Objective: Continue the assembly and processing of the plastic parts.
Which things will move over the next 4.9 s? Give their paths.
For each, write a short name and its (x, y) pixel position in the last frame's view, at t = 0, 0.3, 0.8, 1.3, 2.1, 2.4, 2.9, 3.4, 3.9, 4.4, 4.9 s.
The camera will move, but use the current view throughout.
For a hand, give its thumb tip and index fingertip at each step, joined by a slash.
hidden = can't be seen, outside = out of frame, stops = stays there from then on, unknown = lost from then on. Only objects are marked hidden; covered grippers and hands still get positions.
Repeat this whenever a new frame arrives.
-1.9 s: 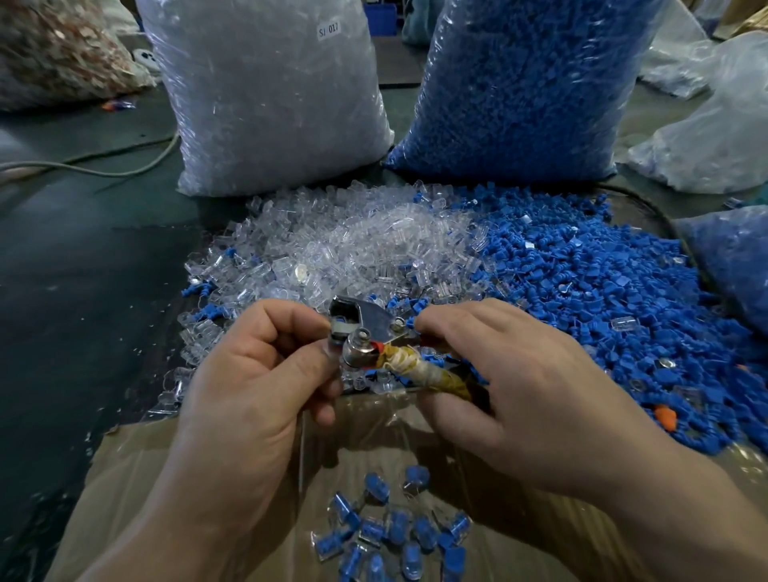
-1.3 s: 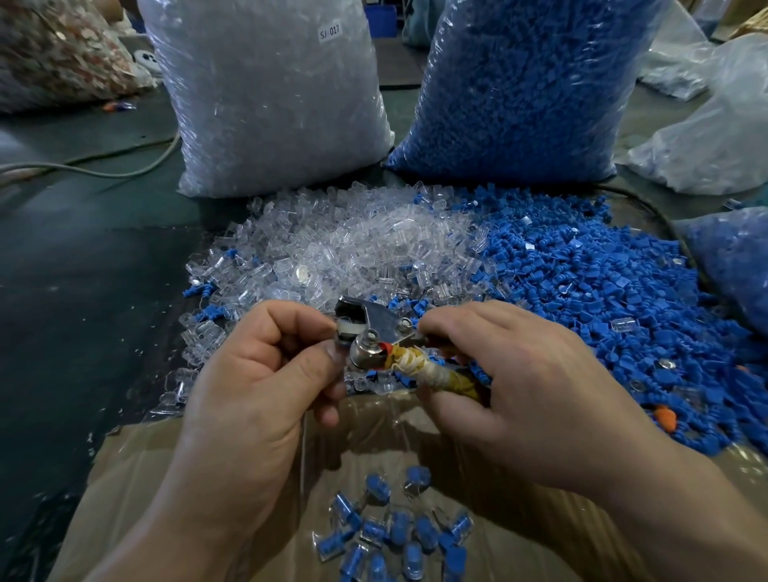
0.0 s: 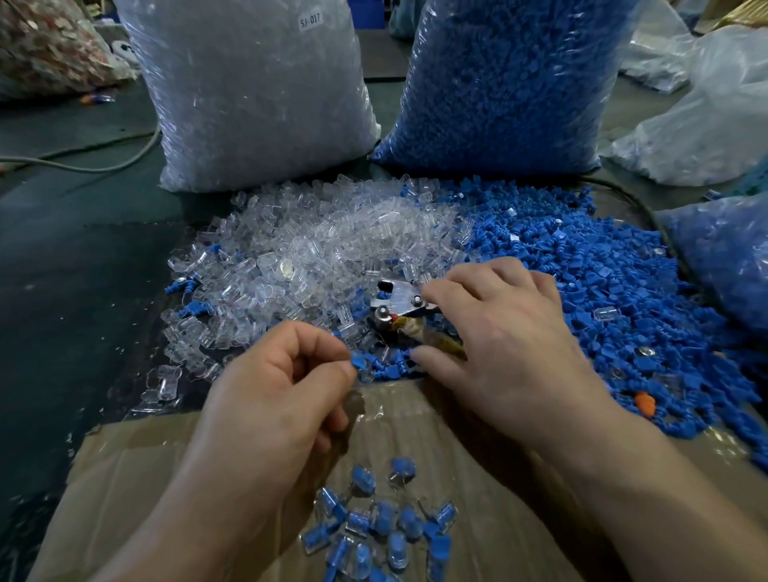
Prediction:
blue and clear plastic part: (358, 362) (370, 358) (376, 363) (367, 406) (369, 436) stops
blue and clear plastic part: hidden hidden hidden hidden hidden hidden (390, 314) (392, 329) (360, 351) (349, 356) (342, 350)
left hand: (348, 362)/(355, 352) (358, 349)/(363, 345) (376, 365)/(378, 355) (365, 416)/(365, 402) (361, 381)/(363, 349) (351, 367)/(353, 344) (364, 360)/(334, 357) (329, 337)/(334, 331) (360, 363)/(362, 335) (351, 369)/(348, 344) (334, 366)/(346, 354)
right hand: (403, 345)/(420, 298) (382, 361)/(390, 358) (384, 351)/(400, 397) (381, 377)/(425, 397) (386, 367)/(380, 361) (371, 353)/(380, 351) (386, 317)/(393, 320) (400, 329)/(383, 322) (369, 350)/(361, 350) (371, 372)/(350, 337) (418, 348)/(439, 282)

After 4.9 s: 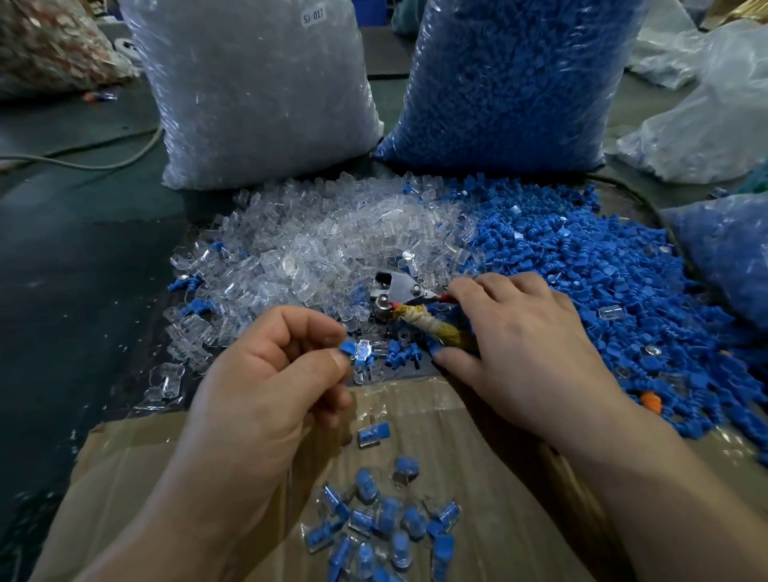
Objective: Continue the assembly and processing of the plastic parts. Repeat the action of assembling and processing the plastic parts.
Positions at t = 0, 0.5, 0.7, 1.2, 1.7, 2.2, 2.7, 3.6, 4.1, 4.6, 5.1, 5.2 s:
pliers with red and taped handles: (422, 307) (394, 324) (391, 335) (391, 333) (403, 339) (435, 305) stops
blue and clear plastic part: (347, 348) (322, 324) (318, 328) (318, 320) (324, 326) (364, 362) (368, 358) hidden hidden hidden hidden hidden
left hand: (339, 364)/(351, 352) (311, 340)/(318, 318) (315, 336)/(315, 315) (319, 333)/(314, 309) (329, 335)/(326, 315) (351, 362)/(364, 344) (348, 347)/(365, 349) (404, 435)/(390, 412) (391, 383)/(385, 358) (405, 417)/(383, 340) (387, 385)/(379, 365) (378, 379)/(375, 361)
right hand: (423, 346)/(444, 280) (419, 362)/(415, 302) (421, 377)/(405, 306) (418, 380)/(402, 310) (423, 380)/(408, 335) (429, 333)/(447, 277) (381, 355)/(394, 372) (400, 436)/(426, 435) (402, 360)/(390, 338) (373, 378)/(384, 344) (383, 368)/(383, 364) (378, 369)/(382, 357)

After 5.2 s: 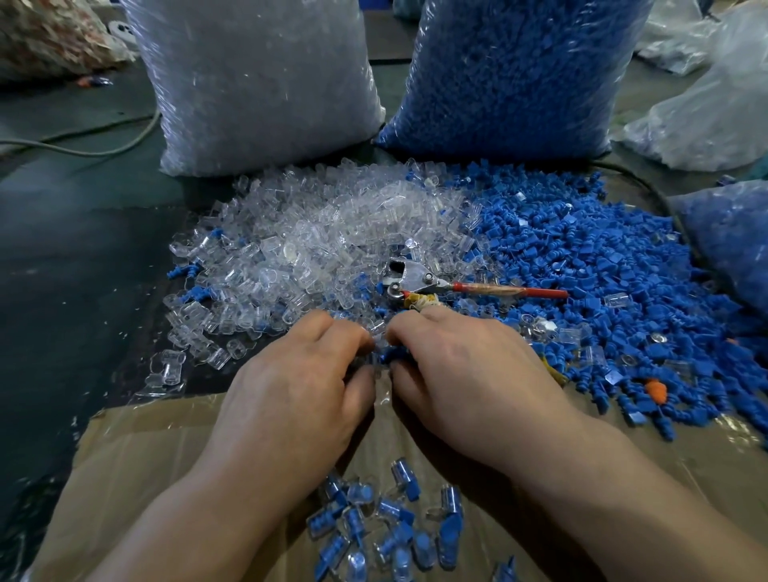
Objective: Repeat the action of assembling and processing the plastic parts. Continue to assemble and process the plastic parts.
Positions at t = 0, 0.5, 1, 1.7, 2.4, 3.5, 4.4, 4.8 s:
pliers with red and taped handles: (437, 289) (437, 289) (437, 289) (437, 289) (437, 289) (448, 277) (413, 330) (421, 326)
blue and clear plastic part: hidden hidden hidden (364, 341) (379, 330) (353, 333) (336, 318) (326, 314)
left hand: (382, 365)/(379, 348) (366, 360)/(375, 356) (384, 376)/(372, 354) (355, 331)/(378, 327) (377, 347)/(372, 325) (355, 353)/(351, 326) (338, 340)/(334, 314) (317, 331)/(322, 315)
right hand: (382, 356)/(387, 343) (385, 361)/(403, 358) (392, 358)/(400, 362) (404, 315)/(395, 327) (386, 334)/(382, 327) (454, 293)/(466, 282) (427, 374)/(411, 329) (425, 367)/(419, 324)

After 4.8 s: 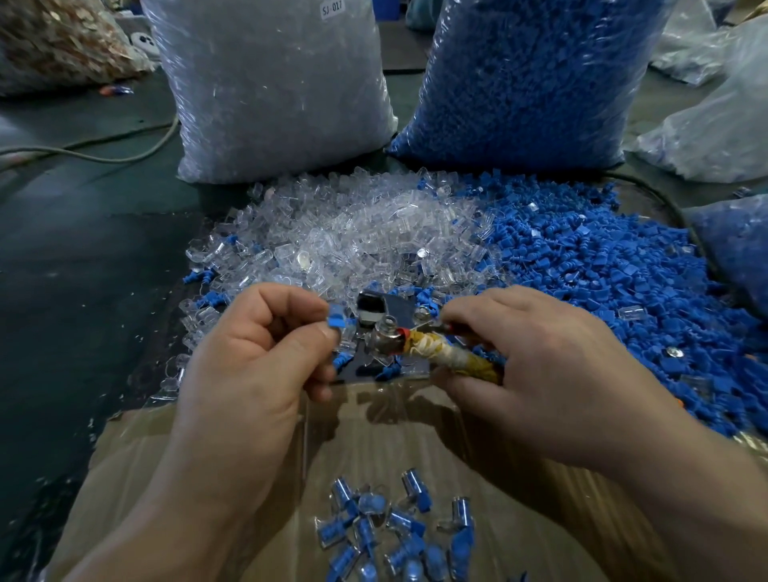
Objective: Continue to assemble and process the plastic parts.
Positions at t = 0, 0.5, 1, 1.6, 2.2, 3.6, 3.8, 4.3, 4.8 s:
pliers with red and taped handles: (432, 336) (445, 305) (455, 299) stops
blue and clear plastic part: (337, 322) (380, 360) (387, 366) (386, 415) (385, 464) stops
left hand: (328, 338)/(335, 323) (376, 363)/(384, 344) (378, 347)/(395, 363) (377, 403)/(377, 379) (381, 381)/(383, 355) (369, 345)/(371, 340) (371, 350)/(369, 356) (363, 340)/(361, 327) (383, 355)/(381, 339)
right hand: (435, 377)/(429, 333) (424, 334)/(441, 289) (398, 356)/(415, 373) (405, 365)/(427, 364) (370, 368)/(385, 350) (386, 365)/(389, 345) (394, 360)/(379, 353) (383, 370)/(390, 362) (387, 365)/(387, 358)

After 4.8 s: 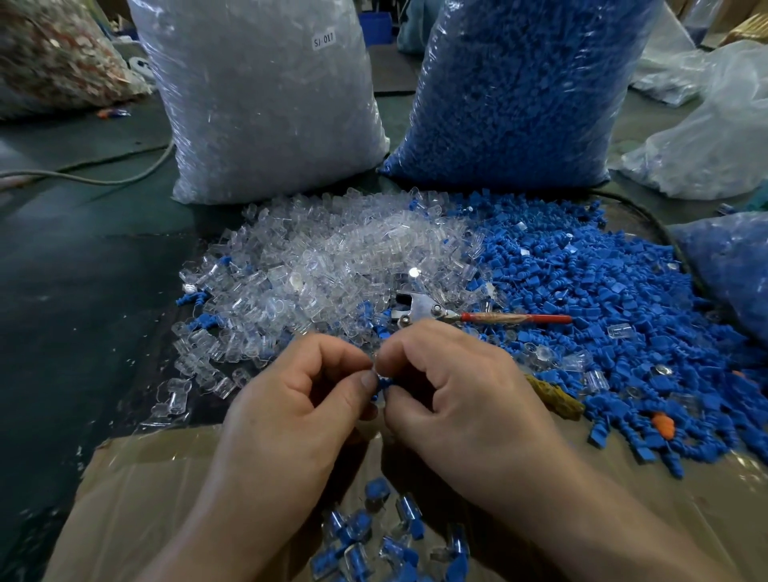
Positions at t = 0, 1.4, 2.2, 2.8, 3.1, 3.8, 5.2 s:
pliers with red and taped handles: (445, 316) (443, 327) (419, 362) (417, 361) (429, 341) (447, 323) (447, 323)
blue and clear plastic part: (380, 384) (358, 366) (346, 351) (344, 347) (373, 383) (382, 368) (351, 502)
left hand: (375, 379)/(373, 363) (353, 382)/(360, 368) (345, 370)/(349, 347) (343, 353)/(331, 338) (364, 389)/(367, 371) (363, 363)/(374, 354) (360, 387)/(362, 384)
right hand: (380, 390)/(379, 383) (448, 349)/(455, 307) (422, 401)/(408, 342) (420, 395)/(420, 363) (418, 374)/(435, 313) (399, 362)/(410, 377) (372, 383)/(372, 372)

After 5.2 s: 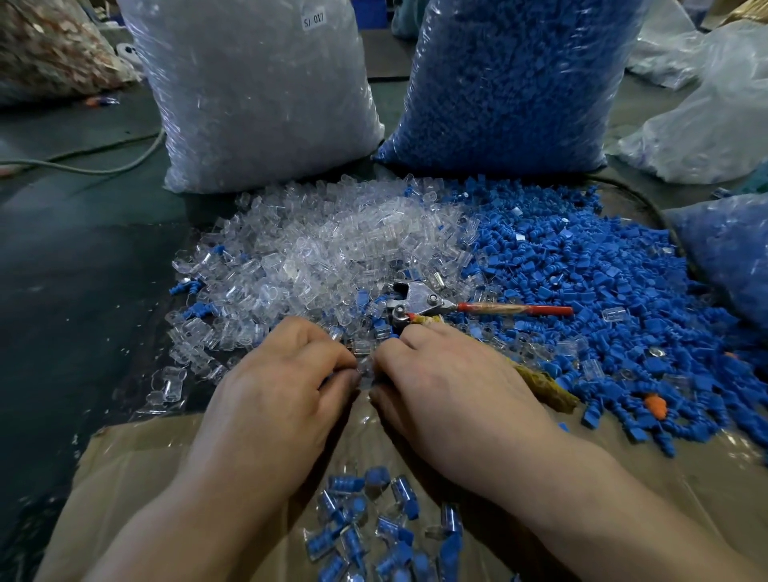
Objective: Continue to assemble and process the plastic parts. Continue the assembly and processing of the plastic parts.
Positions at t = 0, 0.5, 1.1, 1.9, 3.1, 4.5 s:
pliers with red and taped handles: (440, 308) (440, 308) (440, 308) (440, 308) (440, 278) (412, 347)
blue and clear plastic part: hidden hidden (365, 360) (371, 368) (343, 340) (340, 333)
left hand: (356, 372)/(358, 369) (308, 338)/(313, 336) (364, 368)/(362, 343) (362, 367)/(378, 367) (347, 358)/(344, 336) (337, 351)/(334, 329)
right hand: (367, 367)/(368, 357) (373, 352)/(376, 359) (373, 369)/(362, 351) (369, 369)/(371, 375) (447, 307)/(454, 289) (408, 382)/(407, 334)

